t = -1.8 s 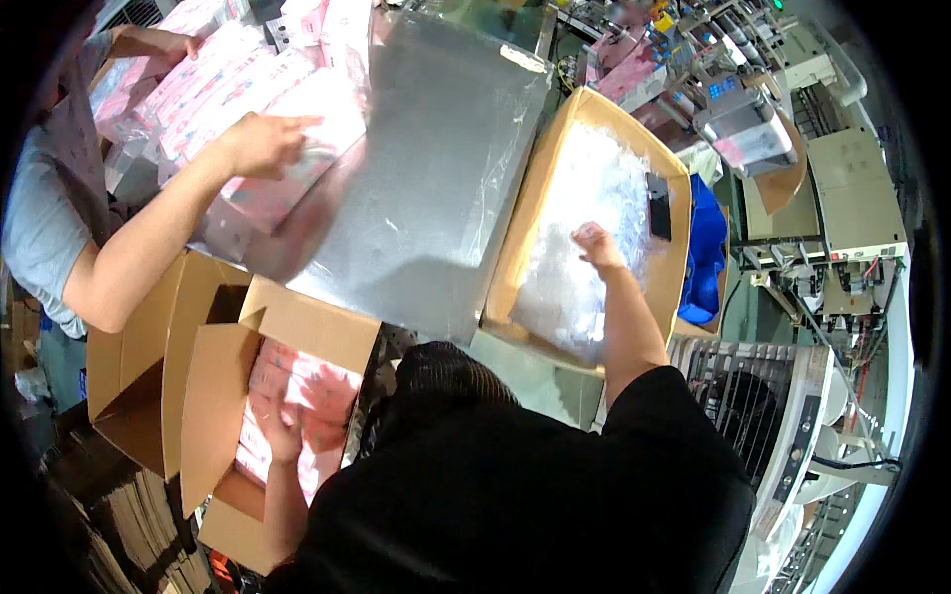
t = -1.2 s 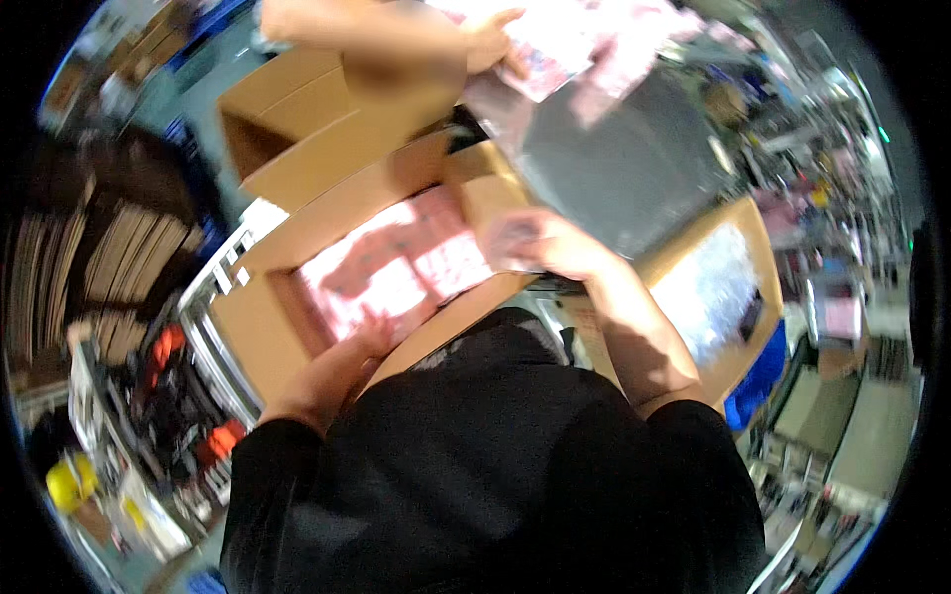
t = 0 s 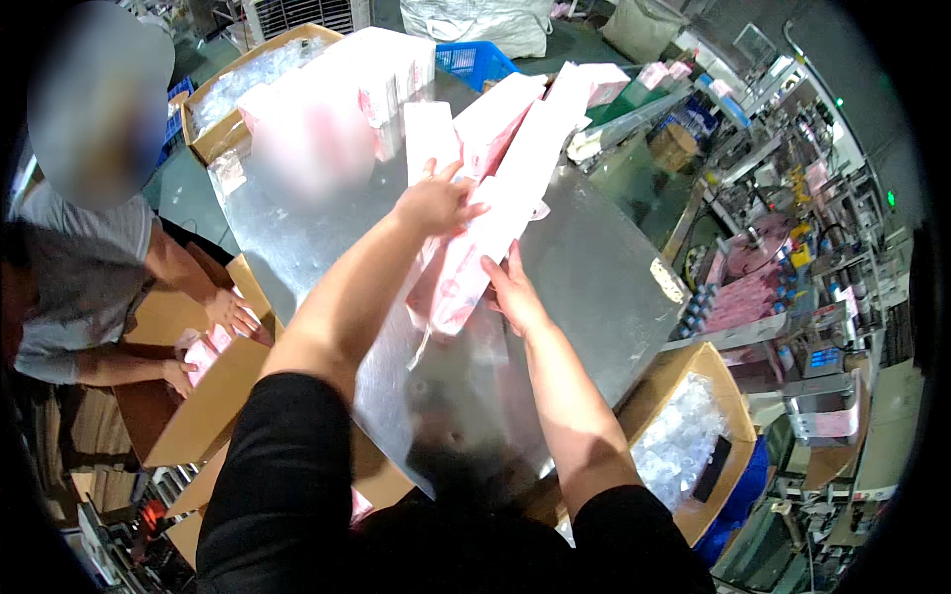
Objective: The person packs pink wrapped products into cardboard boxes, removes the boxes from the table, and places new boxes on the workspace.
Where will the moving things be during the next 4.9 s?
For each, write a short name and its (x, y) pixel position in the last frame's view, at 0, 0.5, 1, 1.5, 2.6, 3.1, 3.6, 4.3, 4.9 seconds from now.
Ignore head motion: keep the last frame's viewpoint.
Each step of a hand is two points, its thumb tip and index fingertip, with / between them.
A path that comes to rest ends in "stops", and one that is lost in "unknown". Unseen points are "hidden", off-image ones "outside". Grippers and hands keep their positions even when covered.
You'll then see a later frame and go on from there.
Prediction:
brown cardboard box: (349, 497) (349, 497) (349, 497) (349, 497) (349, 497) (349, 497) (349, 497) (349, 497) (258, 533)
pink tissue pack: (431, 148) (312, 298) (302, 288) (322, 320) (272, 407) (229, 555) (225, 566) (238, 541) (224, 561)
pink tissue pack: hidden (396, 326) (380, 305) (393, 322) (351, 399) (260, 529) (245, 547) stops
pink tissue pack: hidden (447, 292) (447, 292) (447, 292) (419, 382) (279, 514) (255, 537) (263, 530) (263, 530)
pink tissue pack: hidden (495, 118) (528, 260) (509, 293) (488, 382) (313, 494) (295, 536) (304, 505) (300, 502)
pink tissue pack: hidden (554, 116) (554, 116) (461, 153) (565, 353) (334, 455) (287, 496) (316, 471) (316, 482)
left hand: (477, 217)/(469, 197) (409, 427)/(422, 348) (401, 383)/(369, 320) (399, 419)/(381, 359) (219, 383)/(255, 359) (205, 524)/(220, 512) (254, 584)/(223, 545) (284, 568)/(266, 532) (226, 583)/(218, 554)
right hand: (483, 261)/(508, 245) (457, 126)/(476, 102) (495, 306)/(509, 247) (470, 175)/(496, 129) (490, 353)/(458, 347) (298, 440)/(293, 416) (331, 546)/(286, 493) (358, 544)/(320, 551) (310, 445)/(315, 401)

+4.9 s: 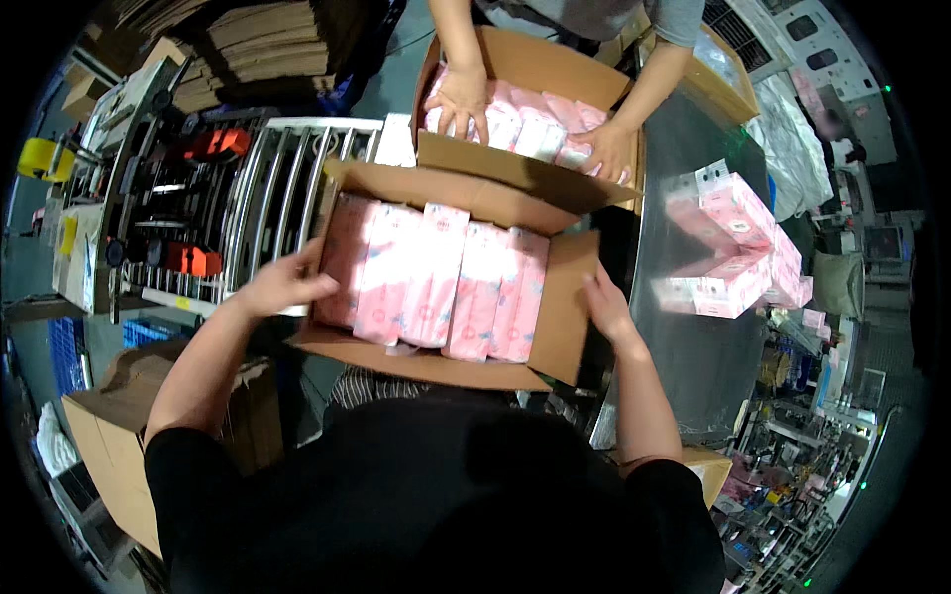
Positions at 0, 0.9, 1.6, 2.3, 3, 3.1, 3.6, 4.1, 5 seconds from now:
brown cardboard box: (443, 279) (417, 269) (197, 193) (148, 243) (148, 243) hidden hidden hidden hidden
brown cardboard box: (116, 468) (116, 468) (116, 468) (131, 509) hidden hidden (367, 417) (364, 333) (497, 331)
left hand: (335, 284)/(325, 245) (350, 230)/(327, 227) (228, 227)/(204, 208) (158, 441)/(138, 436) unknown
right hand: (580, 276)/(597, 255) (532, 295)/(550, 275) (288, 162)/(308, 141) (337, 239)/(333, 224) (299, 359)/(232, 270) (327, 380)/(239, 268) (495, 340)/(521, 336) (481, 359)/(501, 362) (552, 336)/(544, 293)

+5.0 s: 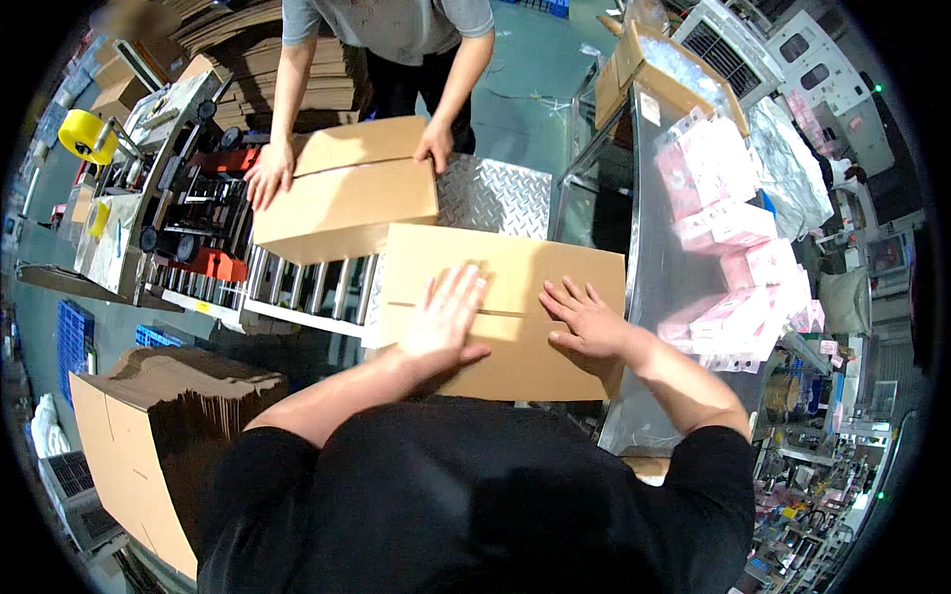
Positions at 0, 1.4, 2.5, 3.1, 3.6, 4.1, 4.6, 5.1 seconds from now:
brown cardboard box: (502, 312) (440, 313) (464, 285) stops
pink tissue pack: hidden hidden (770, 225) (729, 224) (739, 260) (732, 263) (692, 247) (387, 216)
pink tissue pack: hidden hidden (719, 290) (719, 290) (718, 289) (699, 286) (692, 292) (427, 250)
pink tissue pack: hidden hidden (726, 320) (726, 320) (726, 320) (709, 320) (718, 320) (470, 269)
pink tissue pack: hidden hidden (751, 276) (739, 287) (715, 348) (728, 346) (741, 345) (524, 283)
pink tissue pack: hidden hidden (769, 267) (759, 278) (741, 360) (747, 365) (765, 361) (575, 296)
left hand: (486, 349)/(477, 278) (340, 285)/(320, 267) (739, 230)/(753, 210) (690, 244)/(699, 206) (687, 332)/(705, 284) (716, 245)/(705, 227) (667, 200)/(674, 227) (414, 198)/(416, 190)
right hand: (555, 335)/(547, 295) (536, 340)/(569, 307) (772, 301)/(789, 293) (755, 293)/(779, 296) (727, 370)/(746, 380) (740, 376)/(746, 363) (758, 346)/(742, 332) (583, 254)/(571, 261)

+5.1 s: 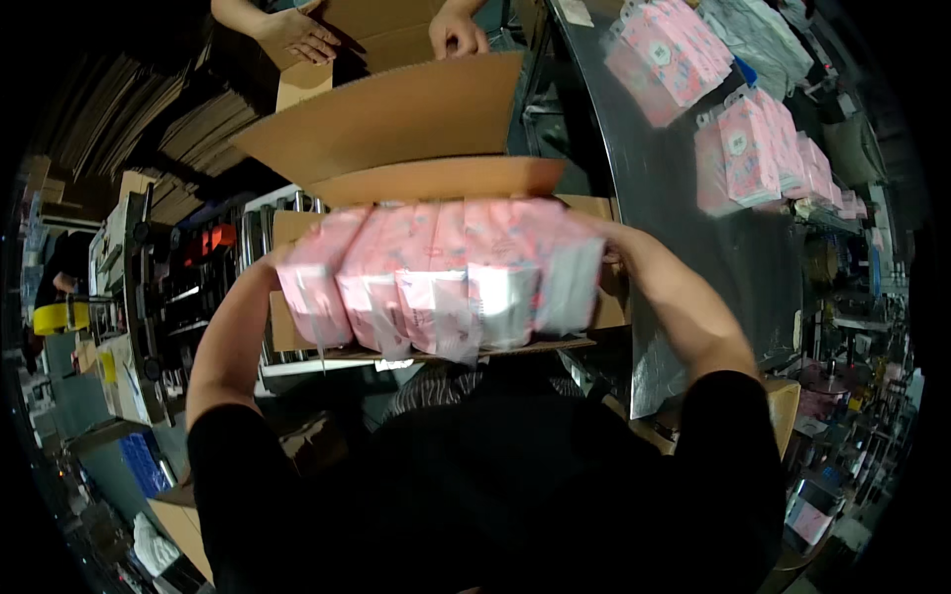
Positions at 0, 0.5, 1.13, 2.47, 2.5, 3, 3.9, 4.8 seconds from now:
pink tissue pack: (319, 275) (382, 292) (371, 286) (382, 298) (382, 298) (382, 298) (382, 298) hidden
pink tissue pack: (383, 278) (416, 294) (420, 290) (420, 290) (420, 290) (420, 290) (420, 290) hidden
pink tissue pack: (437, 278) (454, 295) (457, 283) (457, 283) (457, 283) (457, 283) (457, 283) hidden
pink tissue pack: (501, 272) (492, 293) (493, 279) (493, 279) (493, 279) (493, 279) (493, 279) hidden
pink tissue pack: (562, 267) (527, 287) (530, 278) (530, 278) (530, 278) (530, 278) (530, 278) hidden
small clear plastic packet: hidden hidden (676, 471) (492, 325) (489, 323) (415, 280) hidden hidden
small clear plastic packet: hidden hidden hidden (516, 324) (512, 323) (702, 395) (682, 447) hidden
left hand: (350, 232)/(357, 215) (403, 304)/(407, 266) (407, 330)/(404, 294) (498, 314)/(504, 313) (489, 312)/(495, 312) (396, 280)/(406, 281) (386, 308)/(370, 298) (696, 273)/(704, 226)
right hand: (553, 222)/(546, 229) (519, 338)/(492, 303) (680, 455)/(686, 479) (509, 334)/(498, 324) (502, 332)/(491, 325) (712, 399)/(709, 389) (699, 437)/(707, 434) (739, 180)/(750, 172)

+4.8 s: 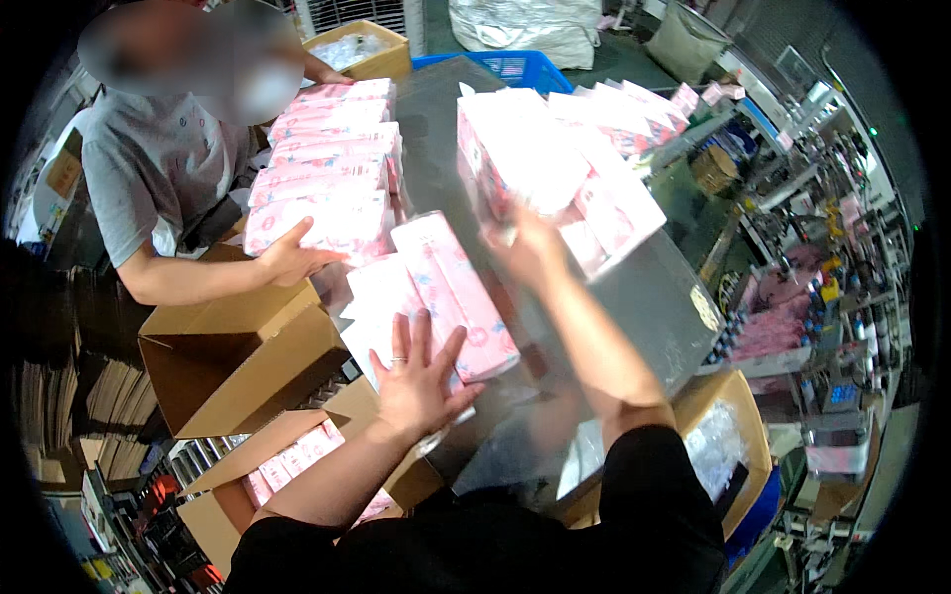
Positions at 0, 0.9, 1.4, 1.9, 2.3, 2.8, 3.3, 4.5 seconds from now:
brown cardboard box: (297, 475) (297, 475) (297, 475) (297, 475) (297, 475) (297, 475) (297, 475) (290, 495)
pink tissue pack: (386, 327) (389, 359) (380, 325) (389, 334) (372, 389) (232, 537) (237, 536) hidden
pink tissue pack: (453, 294) (432, 292) (442, 310) (451, 324) (423, 382) (253, 521) (247, 531) hidden
pink tissue pack: (498, 163) (498, 301) (498, 301) (510, 313) (466, 380) (259, 517) (243, 530) hidden
pink tissue pack: (547, 156) (551, 294) (566, 308) (571, 309) (581, 336) (323, 474) (308, 486) hidden
pink tissue pack: (612, 200) (612, 200) (608, 268) (611, 301) (511, 402) (264, 517) (233, 533) hidden
left hand: (476, 393)/(459, 332) (432, 406)/(417, 339) (400, 427)/(419, 371) (350, 304)/(393, 299) (298, 368)/(354, 353) (212, 500)/(234, 501) (271, 562)/(238, 521) (244, 525)/(218, 532)
right hand: (488, 232)/(506, 202) (565, 310)/(570, 251) (615, 291)/(638, 236) (632, 293)/(610, 296) (581, 322)/(559, 322) (309, 435)/(332, 429) (323, 501)/(318, 447) (317, 470)/(296, 449)

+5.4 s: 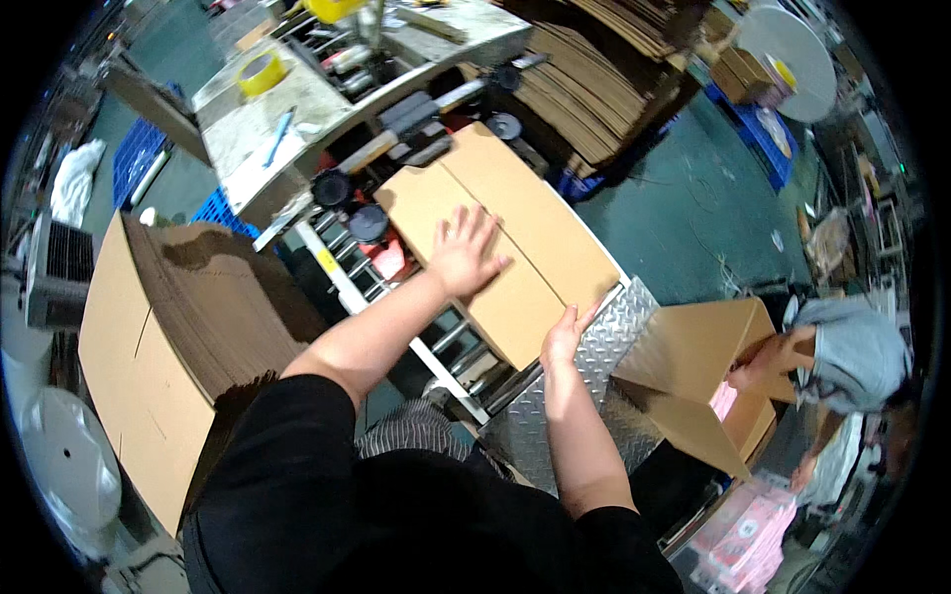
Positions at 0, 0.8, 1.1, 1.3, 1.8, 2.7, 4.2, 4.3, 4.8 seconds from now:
brown cardboard box: (498, 245) (452, 209) stops
brown cardboard box: (141, 364) (153, 396) (149, 374) (135, 396) (178, 390) (625, 481) (601, 470) (570, 405) (595, 445)
left hand: (506, 262)/(494, 218) (222, 413)/(203, 384) (210, 386)/(200, 358) (168, 430)/(159, 411) unknown
right hand: (573, 306)/(598, 299) (536, 402)/(534, 382) (572, 433)/(569, 417) (583, 451)/(584, 435) (611, 552)/(677, 527) (652, 573)/(653, 570) (648, 524)/(688, 513) (662, 515)/(680, 516) (662, 523)/(661, 494)

